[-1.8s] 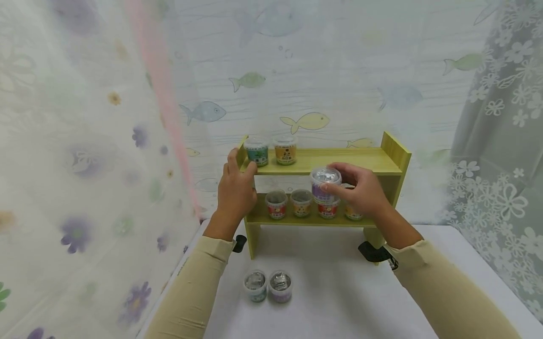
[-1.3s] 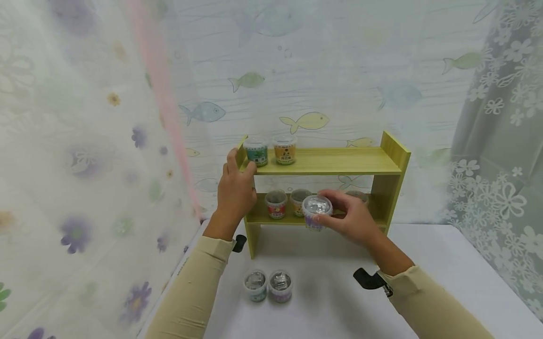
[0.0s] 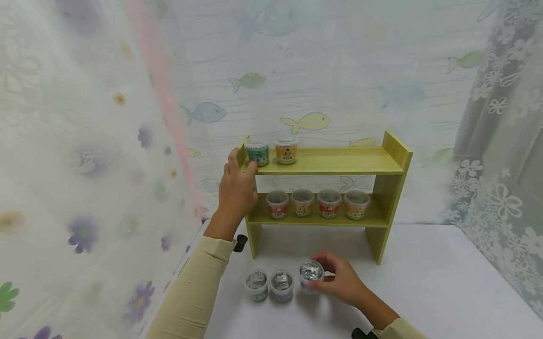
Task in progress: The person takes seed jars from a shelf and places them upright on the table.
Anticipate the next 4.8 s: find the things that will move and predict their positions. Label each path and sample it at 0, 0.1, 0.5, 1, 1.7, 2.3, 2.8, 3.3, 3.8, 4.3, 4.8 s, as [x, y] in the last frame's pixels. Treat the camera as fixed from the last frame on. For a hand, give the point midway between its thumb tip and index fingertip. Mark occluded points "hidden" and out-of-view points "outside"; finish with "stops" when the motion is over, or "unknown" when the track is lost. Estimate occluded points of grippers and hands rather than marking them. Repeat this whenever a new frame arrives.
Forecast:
right hand: [307, 271] [306, 272] [304, 276] [303, 279] [304, 282] [305, 282] [305, 283] [305, 283] [305, 283] [306, 282] [308, 263]

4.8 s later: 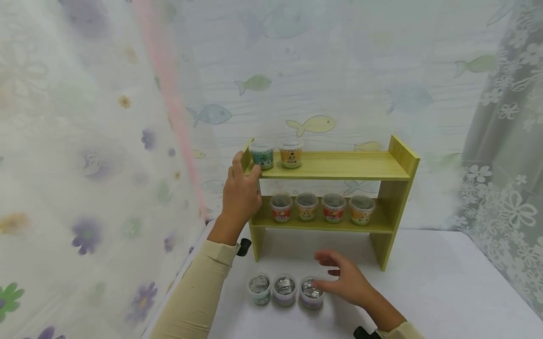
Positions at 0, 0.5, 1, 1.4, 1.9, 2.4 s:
right hand: [311, 267] [313, 236] [310, 198] [309, 178] [304, 157] [296, 145]

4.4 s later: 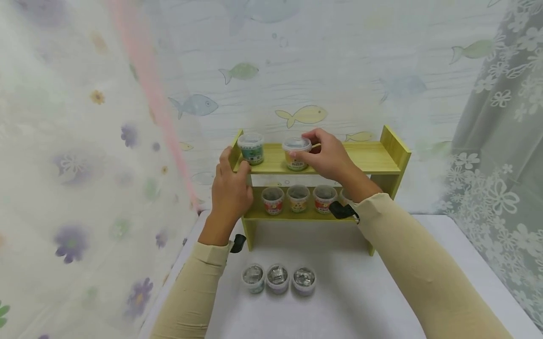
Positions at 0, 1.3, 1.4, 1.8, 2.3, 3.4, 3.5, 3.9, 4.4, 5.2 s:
seed jar with orange-yellow label: [297, 153] [313, 161] [316, 162] [324, 167] [334, 188] [336, 253] [335, 256] [336, 266] [331, 274] [330, 280]
right hand: [294, 145] [311, 156] [313, 158] [321, 164] [332, 185] [333, 250] [332, 253] [333, 264] [328, 272] [327, 279]

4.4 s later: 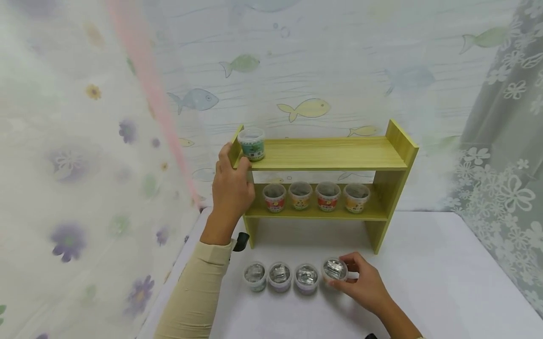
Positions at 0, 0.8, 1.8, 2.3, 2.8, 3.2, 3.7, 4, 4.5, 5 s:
left hand: [244, 172] [244, 173] [244, 173] [243, 173] [244, 172] [233, 165] [238, 154] [242, 149] stops
right hand: [331, 271] [330, 278] [329, 276] [328, 268] [324, 254] [320, 234] [298, 197] [288, 174] [276, 147] [261, 142]

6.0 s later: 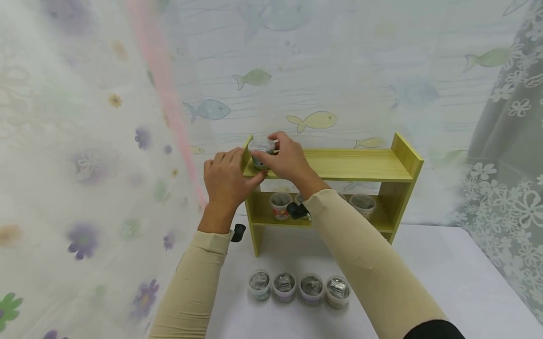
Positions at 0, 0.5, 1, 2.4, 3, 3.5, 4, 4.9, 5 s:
seed jar with teal label: [263, 154] [270, 157] [277, 160] [315, 166] [339, 165] [358, 184] [367, 215] [369, 270] [369, 274]
left hand: [251, 162] [246, 158] [245, 159] [244, 159] [245, 154] stops
right hand: [259, 146] [267, 149] [275, 152] [315, 158] [335, 159] [353, 178] [362, 212] [363, 265] [363, 269]

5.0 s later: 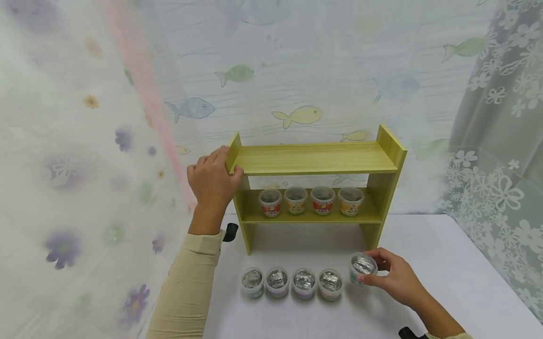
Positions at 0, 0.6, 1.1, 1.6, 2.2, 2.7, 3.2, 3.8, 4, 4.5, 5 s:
seed jar with teal label: [362, 269] [360, 281] [357, 282] stops
right hand: [357, 265] [355, 275] [352, 278] [352, 278] [352, 277] [352, 269] [352, 244] [353, 211] [351, 207] [346, 189] [347, 195]

